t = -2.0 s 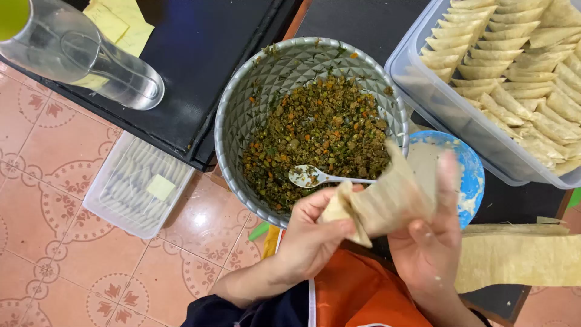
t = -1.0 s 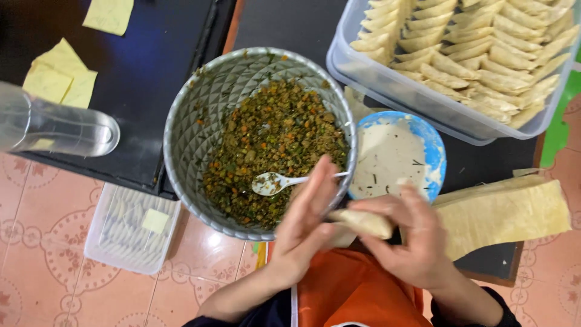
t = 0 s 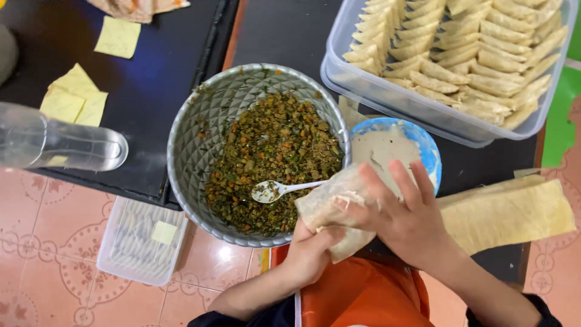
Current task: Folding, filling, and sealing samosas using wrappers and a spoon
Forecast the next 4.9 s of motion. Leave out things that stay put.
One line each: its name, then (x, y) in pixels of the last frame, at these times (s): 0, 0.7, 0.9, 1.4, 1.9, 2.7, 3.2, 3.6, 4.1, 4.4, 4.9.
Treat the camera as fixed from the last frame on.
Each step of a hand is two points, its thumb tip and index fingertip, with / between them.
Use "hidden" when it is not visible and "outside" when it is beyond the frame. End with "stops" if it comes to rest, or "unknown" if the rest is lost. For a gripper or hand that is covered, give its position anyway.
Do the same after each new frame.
samosa pastry wrapper: (338, 211) (357, 243) (361, 232) (353, 212) (356, 218) (367, 224) (463, 38) (445, 59) stops
left hand: (344, 234)/(343, 198) (367, 259)/(373, 227) (331, 234)/(370, 219) (346, 227)/(322, 167) (360, 231)/(362, 187) (372, 226)/(357, 170) (341, 210)/(352, 186) (330, 204)/(343, 186) (342, 211)/(355, 194) (420, 243)/(437, 231) (446, 261)/(452, 252)
right hand: (355, 200)/(340, 197) (394, 239)/(384, 166) (384, 226)/(458, 185) (385, 216)/(425, 185) (398, 178)/(385, 161) (370, 217)/(383, 159) (490, 50)/(533, 17) (463, 46)/(475, 6) (480, 138)/(503, 89) (440, 244)/(466, 220) (503, 241)/(506, 241)

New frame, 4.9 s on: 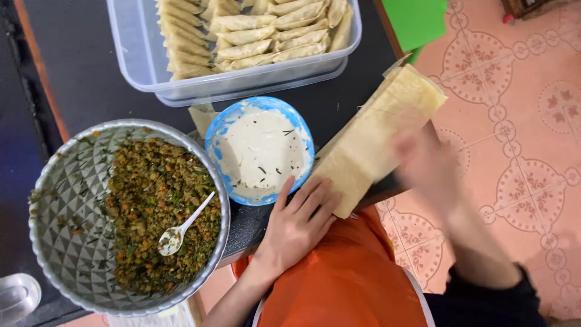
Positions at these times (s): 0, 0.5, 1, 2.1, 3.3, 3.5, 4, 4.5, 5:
white plastic spoon: (182, 230) (182, 230) (182, 230) (182, 230) (182, 230) (182, 230) (182, 230) (182, 230) (170, 239)
samosa pastry wrapper: (377, 136) (450, 111) (262, 254) (243, 244) (206, 229) (198, 241) (188, 254) (152, 296) (100, 321)
left hand: (336, 211)/(338, 199) (354, 239)/(329, 176) (249, 249)/(269, 238) (228, 242)/(209, 202) (183, 234)/(192, 202) (178, 223)/(186, 201) (184, 267)/(183, 237) (183, 312)/(174, 254) outside/(116, 300)
right hand: (398, 147)/(401, 145) (402, 182)/(376, 155) (288, 186)/(267, 152) (263, 237)/(236, 232) (254, 255)/(239, 227) (265, 214)/(264, 199) (239, 208)/(224, 171) (187, 241)/(144, 224) (168, 252)/(138, 240)

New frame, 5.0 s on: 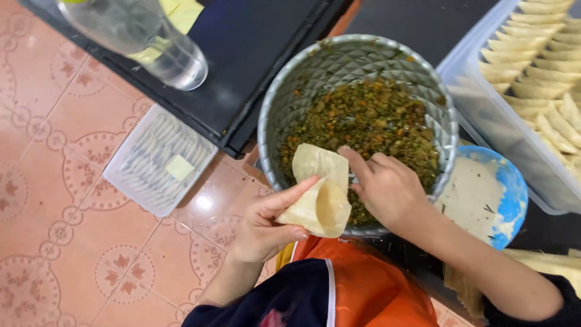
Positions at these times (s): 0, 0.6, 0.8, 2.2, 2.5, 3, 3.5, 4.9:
white plastic spoon: (361, 180) (364, 182) (357, 180) (327, 174) (344, 175) (361, 170) (404, 179) (371, 155)
samosa pastry wrapper: (320, 193) (316, 193) (320, 194) (275, 153) (266, 154) (338, 178) (329, 179) (370, 205)
left hand: (312, 236)/(309, 180) (310, 234)/(309, 181) (313, 231)/(315, 179) (271, 177)/(241, 140) (265, 179)/(230, 142) (326, 203)/(314, 153) (310, 200)/(314, 148) (360, 240)/(361, 184)
right hand: (350, 185)/(346, 153) (383, 180)/(379, 163) (377, 201)/(402, 178) (345, 175)/(343, 160) (374, 180)/(379, 155) (408, 202)/(423, 215) (467, 198)/(444, 189) (398, 255)/(389, 236)

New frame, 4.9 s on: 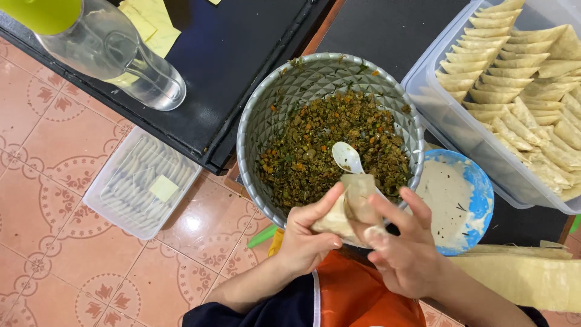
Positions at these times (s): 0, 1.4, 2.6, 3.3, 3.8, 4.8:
samosa pastry wrapper: (348, 209) (405, 217) (392, 222) (415, 259) (410, 226) (416, 235)
left hand: (341, 244)/(340, 191) (364, 226)/(371, 215) (375, 230)/(385, 213) (422, 254)/(435, 251) (436, 247)/(423, 192) (434, 242)/(445, 222)
right hand: (376, 255)/(366, 236) (415, 228)/(416, 205) (451, 280)/(484, 220) (465, 275)/(485, 280) (457, 248)/(503, 226) (450, 239)/(480, 218)

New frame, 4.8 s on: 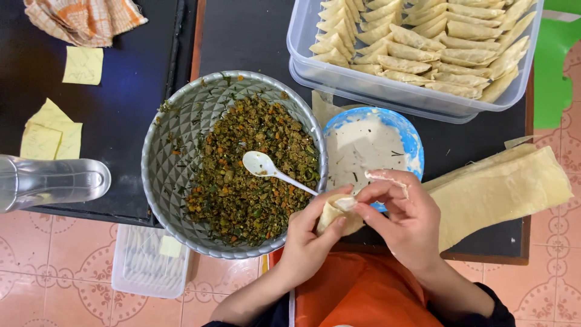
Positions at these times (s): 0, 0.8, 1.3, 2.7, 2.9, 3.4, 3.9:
samosa pastry wrapper: (339, 213) (341, 218) (423, 23) (413, 30) stops
samosa pastry wrapper: hidden hidden hidden hidden (494, 191) (494, 191) (480, 198)
left hand: (344, 218)/(348, 194) (355, 226)/(319, 157) (275, 195)/(279, 173) (285, 193)/(294, 178) (321, 209)/(330, 191) (414, 245)/(418, 237) (423, 244)/(424, 237)
right hand: (356, 209)/(371, 177) (354, 214)/(352, 175) (444, 31)/outside (449, 42)/outside (409, 237)/(423, 179) (429, 228)/(445, 201) (497, 239)/(490, 232)

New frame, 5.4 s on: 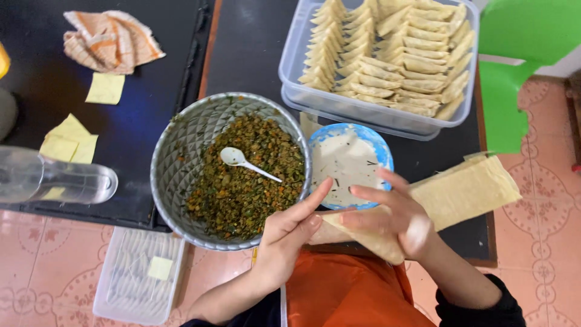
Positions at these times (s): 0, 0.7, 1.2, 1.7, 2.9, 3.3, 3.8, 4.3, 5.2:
white plastic spoon: (243, 163) (243, 163) (243, 163) (243, 163) (255, 180) (215, 185) (258, 172) (214, 160) (214, 160)
samosa pastry wrapper: (363, 232) (332, 207) (330, 206) (297, 247) (197, 213) (241, 199) (243, 201) (252, 211) (251, 205)
left hand: (320, 220)/(329, 182) (299, 195)/(317, 185) (299, 184)/(306, 171) (270, 265)/(283, 224) (183, 237)/(157, 211) (216, 220)/(202, 192) (229, 230)/(206, 204) (240, 240)/(220, 212) (224, 220)/(228, 192)
right hand: (365, 220)/(348, 216) (354, 200)/(389, 158) (342, 194)/(372, 163) (298, 224)/(288, 183) (272, 168)/(264, 154) (240, 179)/(239, 187) (289, 177)/(283, 170) (247, 216)/(230, 174) (261, 226)/(246, 193)

